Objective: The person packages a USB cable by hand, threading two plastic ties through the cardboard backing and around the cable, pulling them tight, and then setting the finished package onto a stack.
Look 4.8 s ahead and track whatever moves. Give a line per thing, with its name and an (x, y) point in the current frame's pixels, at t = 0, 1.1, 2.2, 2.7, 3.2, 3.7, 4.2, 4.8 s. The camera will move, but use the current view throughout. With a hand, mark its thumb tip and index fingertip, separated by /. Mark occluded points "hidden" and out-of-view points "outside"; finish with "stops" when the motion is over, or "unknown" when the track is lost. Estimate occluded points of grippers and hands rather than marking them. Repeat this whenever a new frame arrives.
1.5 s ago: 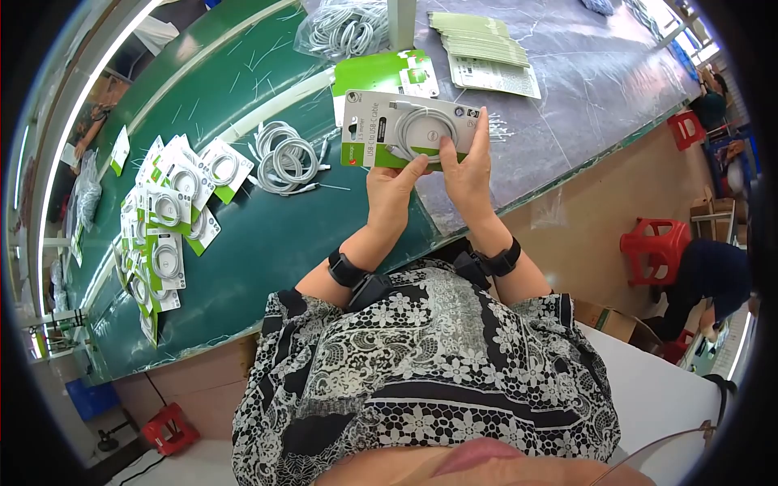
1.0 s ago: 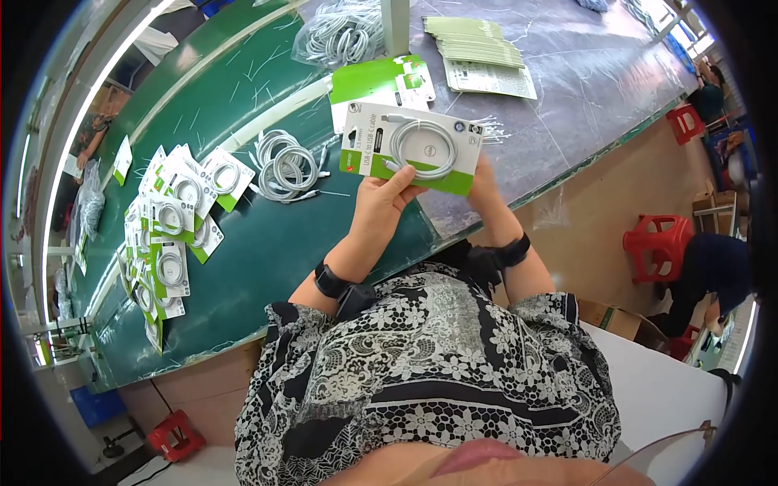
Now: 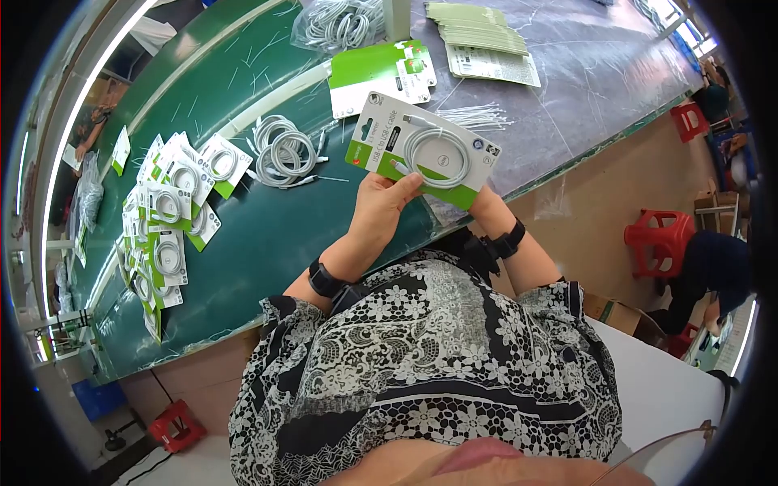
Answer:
green and white cardboard backing card: (421, 149) (412, 141) (348, 152) (358, 145) (356, 99) (351, 96) (360, 97) (377, 100)
coiled white USB cable: (434, 157) (428, 153) (352, 163) (360, 157) hidden hidden hidden (370, 113)
white plastic tie: hidden hidden (450, 94) (450, 98) (380, 138) (380, 138) (376, 142) (347, 146)
left hand: (414, 172)/(417, 159) (391, 148)/(404, 147) (358, 185)/(352, 164) (360, 180)/(364, 161) (349, 137)/(355, 130) (346, 138)/(349, 129) (343, 138)/(357, 131) (348, 126)/(373, 125)
right hand: (439, 164)/(425, 140) (446, 118)/(443, 98) (464, 96)/(464, 88) (464, 95)/(467, 93) (421, 143)/(418, 138) (419, 140)/(418, 137) (406, 144)/(404, 139) (391, 143)/(385, 136)

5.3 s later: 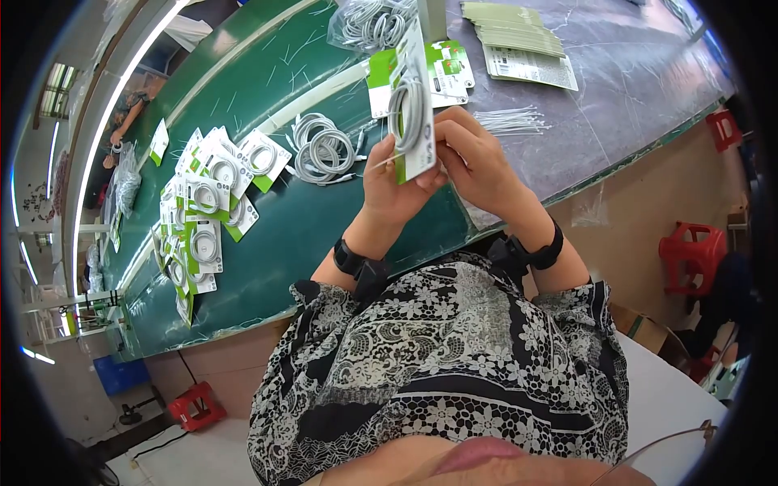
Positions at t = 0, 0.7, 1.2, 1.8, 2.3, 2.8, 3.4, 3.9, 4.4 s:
green and white cardboard backing card: (413, 103) (415, 93) (503, 157) (517, 196) (519, 211) (519, 226) (458, 99) (420, 73) (414, 73)
coiled white USB cable: (406, 113) (432, 115) hidden hidden hidden hidden (457, 128) (436, 102) (435, 103)
white plastic tie: (387, 160) (403, 140) (415, 125) (414, 150) (407, 165) (412, 175) (510, 170) (470, 115) (455, 137)
left hand: (385, 131)/(422, 126) (424, 143)/(421, 119) (439, 157)/(437, 134) (452, 166)/(450, 144) (456, 177)/(451, 152) (459, 184)/(455, 159) (442, 161)/(430, 134) (434, 133)/(429, 108) (431, 138)/(416, 109)
right hand: (437, 147)/(428, 134) (464, 169)/(453, 160) (446, 164)/(446, 142) (502, 183)/(461, 151) (507, 180)/(462, 151) (494, 185)/(453, 141) (508, 172)/(504, 166) (481, 143)/(482, 130) (473, 155)/(464, 138)

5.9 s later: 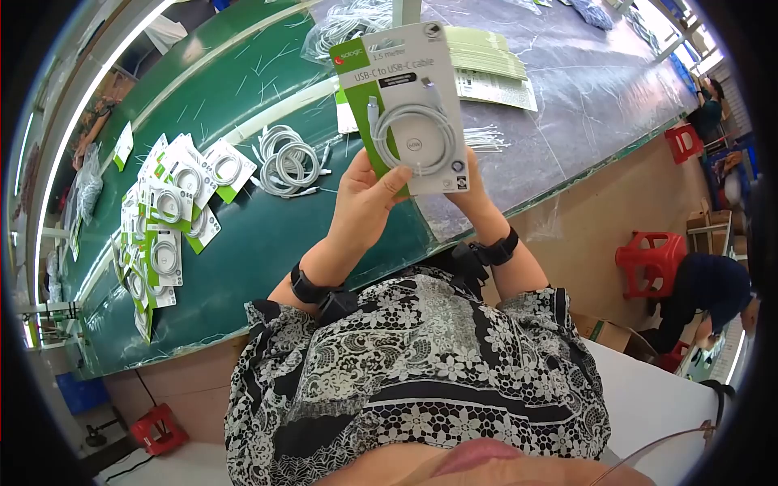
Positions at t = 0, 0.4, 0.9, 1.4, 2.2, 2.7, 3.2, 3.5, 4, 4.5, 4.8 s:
green and white cardboard backing card: (404, 109) (390, 114) (291, 132) (332, 146) (318, 141) (323, 146) (317, 150) (302, 150) (318, 157) (331, 155) (331, 160)
coiled white USB cable: (413, 139) (397, 136) (300, 148) (334, 162) (323, 156) (327, 159) (323, 163) (311, 163) (324, 172) (335, 167) (335, 171)
white plastic tie: (418, 169) (404, 166) (311, 172) (340, 190) (330, 182) (327, 183) (323, 183) (322, 184) (338, 197) (346, 193) (346, 197)
left hand: (401, 169)/(397, 139) (385, 162)/(379, 136) (300, 169)/(294, 147) (323, 183)/(321, 159) (313, 175)/(311, 156) (300, 171)/(315, 159) (314, 181)/(319, 169) (306, 182)/(307, 168) (317, 187)/(320, 170) (340, 192)/(327, 164) (326, 181)/(328, 164)
right hand: (421, 158)/(419, 136) (413, 158)/(414, 141) (392, 146)/(389, 128) (368, 148)/(328, 117) (358, 163)/(332, 136) (356, 193)/(335, 180) (348, 183)/(338, 169) (374, 149)/(367, 123) (349, 156)/(322, 128) (360, 147)/(341, 119) (361, 153)/(342, 127)

